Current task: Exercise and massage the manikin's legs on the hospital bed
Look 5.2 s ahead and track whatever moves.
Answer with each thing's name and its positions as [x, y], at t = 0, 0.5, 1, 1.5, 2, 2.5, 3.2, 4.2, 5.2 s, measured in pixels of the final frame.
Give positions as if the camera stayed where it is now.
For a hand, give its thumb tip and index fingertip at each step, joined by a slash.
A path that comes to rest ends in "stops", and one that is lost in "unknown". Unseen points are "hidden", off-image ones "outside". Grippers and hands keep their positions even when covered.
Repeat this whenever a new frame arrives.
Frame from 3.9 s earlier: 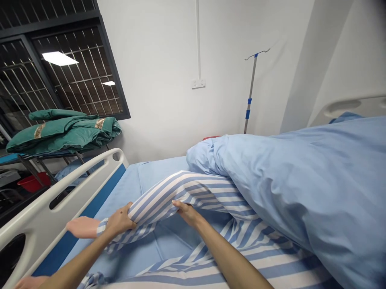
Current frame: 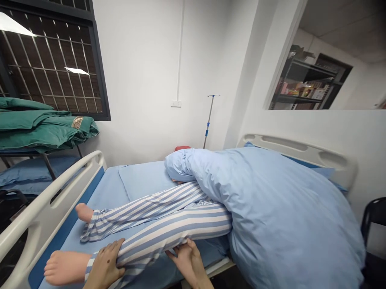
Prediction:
manikin leg in striped pajamas: [180, 225] [189, 199] [189, 201] [180, 220] [173, 230] [189, 208] [191, 212] [186, 220] [187, 214]
left hand: [115, 269]/[123, 241] [153, 241]/[150, 225] [143, 242]/[147, 223] [105, 250]/[122, 224] [101, 254]/[119, 231] [136, 255]/[140, 228] [136, 246]/[140, 226] [109, 240]/[124, 219] [130, 252]/[134, 234]
right hand: [188, 240]/[180, 236] [199, 214]/[193, 212] [198, 220]/[195, 218] [187, 237]/[184, 235] [180, 247]/[177, 244] [195, 232]/[193, 226] [196, 232]/[193, 226] [189, 238]/[189, 237] [188, 231]/[185, 228]

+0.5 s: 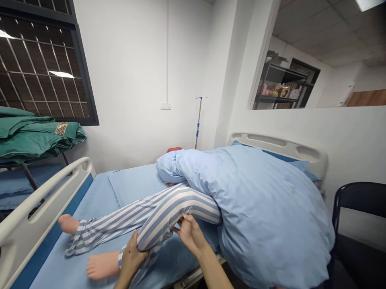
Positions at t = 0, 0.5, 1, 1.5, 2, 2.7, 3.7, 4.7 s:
manikin leg in striped pajamas: [180, 201] [179, 202] [171, 222] [165, 233] [180, 210] [182, 213] [176, 222] [179, 216]
left hand: [143, 247]/[140, 230] [132, 250]/[137, 229] [89, 262]/[109, 233] [84, 267]/[105, 241] [125, 264]/[129, 234] [125, 255]/[129, 233] [92, 251]/[109, 227] [119, 262]/[124, 242]
right hand: [185, 215]/[180, 213] [184, 221]/[181, 219] [175, 239]/[173, 237] [169, 250]/[167, 247] [182, 233]/[181, 227] [183, 232]/[181, 227] [177, 240]/[177, 238] [175, 232]/[173, 230]

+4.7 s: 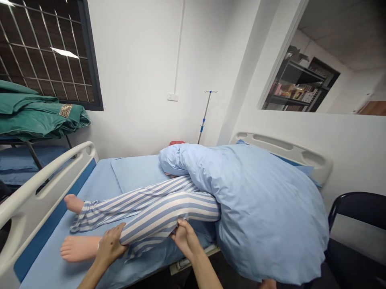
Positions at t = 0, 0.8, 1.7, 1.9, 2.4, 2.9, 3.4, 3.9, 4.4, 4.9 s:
manikin leg in striped pajamas: [179, 206] [155, 229] [157, 232] [156, 232] [157, 232] [157, 232] [158, 231] [159, 227] [158, 232] [158, 232]
left hand: [121, 241]/[126, 224] [83, 254]/[97, 240] [90, 257]/[100, 239] [90, 258]/[99, 238] [87, 258]/[101, 239] [88, 258]/[100, 241] [91, 259]/[102, 236] [86, 247]/[97, 235] [89, 255]/[102, 240] [91, 251]/[102, 239]
right hand: [178, 220]/[176, 218] [154, 239]/[155, 240] [161, 236]/[156, 229] [159, 232]/[155, 222] [161, 226]/[156, 221] [159, 224]/[156, 220] [159, 224]/[156, 220] [160, 221]/[157, 217] [160, 224]/[157, 221] [160, 224]/[157, 220]

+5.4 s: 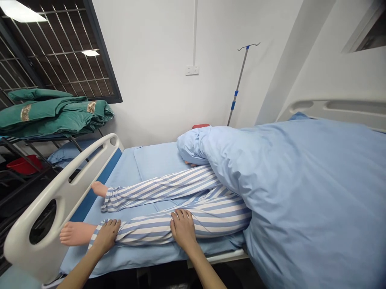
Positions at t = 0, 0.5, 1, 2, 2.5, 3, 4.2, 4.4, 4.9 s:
manikin leg in striped pajamas: [173, 226] [171, 227] [169, 228] [159, 228] stops
left hand: [110, 236]/[121, 223] [105, 245]/[114, 225] [105, 238]/[112, 226] [134, 228]/[137, 221] [130, 233]/[133, 222] [118, 239]/[120, 226] [115, 242]/[120, 225] [114, 239]/[119, 221] [110, 246]/[117, 227]
right hand: [172, 220]/[170, 214] [173, 220]/[170, 216] [172, 220]/[169, 216] [157, 224]/[154, 218] [130, 230]/[134, 222] [129, 233]/[134, 222] [117, 238]/[117, 228] stops

